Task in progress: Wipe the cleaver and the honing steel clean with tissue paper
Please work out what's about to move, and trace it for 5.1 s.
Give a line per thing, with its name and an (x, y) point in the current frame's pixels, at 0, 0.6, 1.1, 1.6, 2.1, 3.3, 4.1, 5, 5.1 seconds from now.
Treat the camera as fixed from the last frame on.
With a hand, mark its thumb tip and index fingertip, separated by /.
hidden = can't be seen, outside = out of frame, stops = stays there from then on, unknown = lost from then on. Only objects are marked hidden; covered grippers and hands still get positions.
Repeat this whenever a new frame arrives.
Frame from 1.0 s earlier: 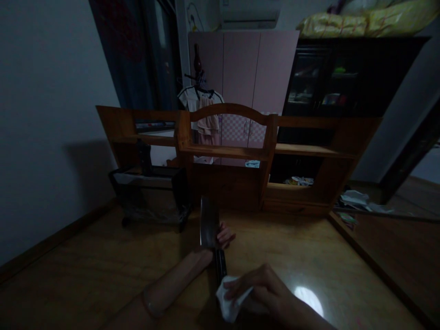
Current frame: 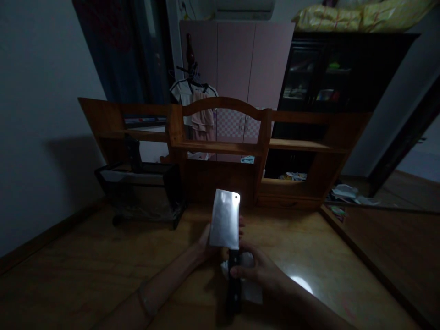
white tissue paper: (247, 277) (256, 257) (242, 230) (235, 250) (249, 270) (248, 238) (248, 293) stops
left hand: (227, 217)/(239, 219) (226, 217)/(232, 216) (228, 220)/(231, 220) stops
right hand: (235, 273)/(232, 248) (250, 239)/(247, 249) (250, 244)/(240, 228) (246, 268)/(231, 258) (260, 248)/(248, 263) (263, 240)/(248, 244) (255, 266)/(248, 281) unknown

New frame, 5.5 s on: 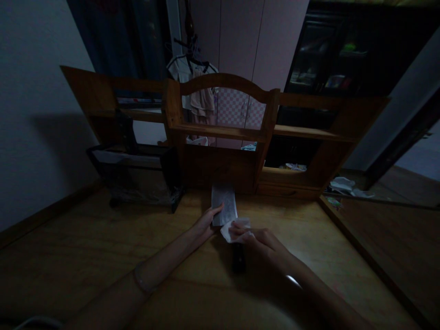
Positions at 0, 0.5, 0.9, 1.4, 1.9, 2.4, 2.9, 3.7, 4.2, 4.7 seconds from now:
white tissue paper: (234, 230) (242, 266) (243, 230) (236, 238) (235, 228) (236, 228) (244, 224) (241, 226) (230, 241) (234, 236)
right hand: (249, 238)/(236, 233) (248, 253)/(244, 271) (253, 230)/(240, 228) (246, 251)/(232, 250) (251, 239)/(238, 228) (246, 244)/(230, 230) (254, 237)/(239, 229) (255, 239)/(241, 233) (249, 253)/(232, 247) (252, 248)/(237, 246)

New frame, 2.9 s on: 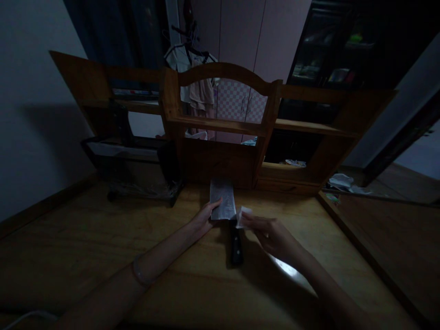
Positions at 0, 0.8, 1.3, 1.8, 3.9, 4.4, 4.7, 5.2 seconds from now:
white tissue paper: (243, 218) (240, 220) (229, 235) (233, 230) (226, 254) (229, 232) (227, 257) (231, 228)
right hand: (253, 231)/(238, 223) (253, 233)/(240, 227) (247, 247)/(230, 241) (250, 242)/(236, 240) (253, 260)/(229, 260) (249, 246)/(230, 239) (248, 262)/(232, 266) (251, 243)/(231, 232)

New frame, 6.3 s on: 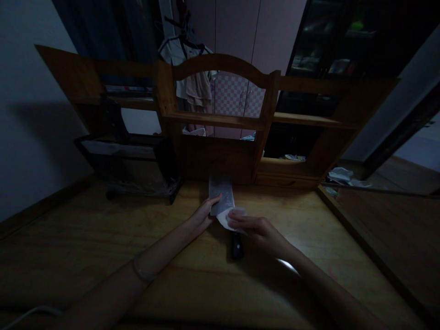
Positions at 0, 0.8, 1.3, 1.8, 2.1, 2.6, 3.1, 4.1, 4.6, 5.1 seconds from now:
white tissue paper: (231, 219) (246, 220) (232, 231) (234, 219) (233, 213) (234, 242) (231, 213) (240, 253) (232, 215) (232, 237)
left hand: (224, 195)/(229, 197) (223, 196)/(228, 196) (223, 195)/(228, 197) (223, 196)/(228, 197) (223, 196)/(227, 197) (223, 195)/(228, 196) (219, 189)/(228, 196) (216, 188)/(227, 193) (222, 194)/(227, 197) unknown
right hand: (242, 230)/(231, 221) (255, 224)/(245, 223) (249, 242)/(234, 238) (246, 225)/(237, 222) (247, 229)/(231, 214) (250, 243)/(238, 244) (242, 228)/(233, 213) (254, 250)/(241, 252) (247, 234)/(228, 217) (256, 249)/(227, 246)

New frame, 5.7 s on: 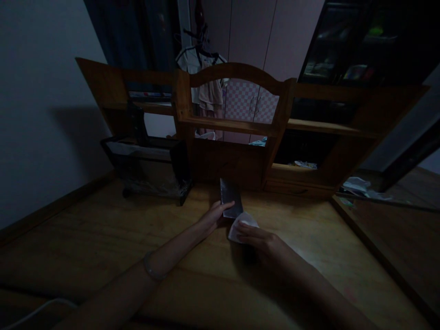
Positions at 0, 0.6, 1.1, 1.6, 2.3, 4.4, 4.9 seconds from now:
steel cleaver with black handle: (232, 205) (233, 208) (232, 207) (229, 206) (227, 203) (275, 223) (293, 225)
white tissue paper: (241, 228) (243, 246) (246, 224) (249, 229) (260, 236) (293, 270) (305, 270)
left hand: (235, 202)/(237, 203) (236, 204)/(236, 203) (233, 203)/(235, 202) (229, 199)/(236, 199) (224, 196)/(233, 195) (259, 233)/(266, 219) (300, 306)/(316, 274)
right hand: (257, 245)/(236, 237) (261, 250)/(245, 255) (254, 241)/(244, 218) (255, 238)/(245, 238) (267, 231)/(261, 238) (267, 254)/(266, 249) (287, 244)/(280, 244)

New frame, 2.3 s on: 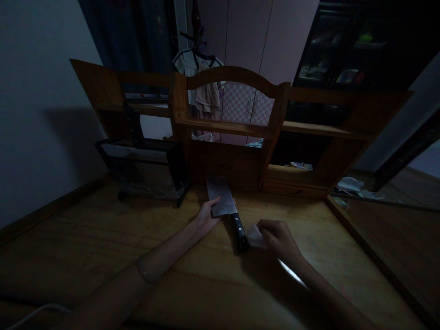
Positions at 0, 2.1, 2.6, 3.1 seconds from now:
steel cleaver with black handle: (223, 204) (270, 223) (288, 225) (300, 230)
white tissue paper: (256, 237) (288, 269) (299, 269) (296, 273)
left hand: (221, 197)/(229, 197) (255, 234)/(262, 220) (294, 304)/(309, 272) (298, 270)/(310, 256)
right hand: (263, 232)/(257, 238) (263, 254)/(262, 249) (282, 244)/(275, 244) (286, 233)/(274, 234)

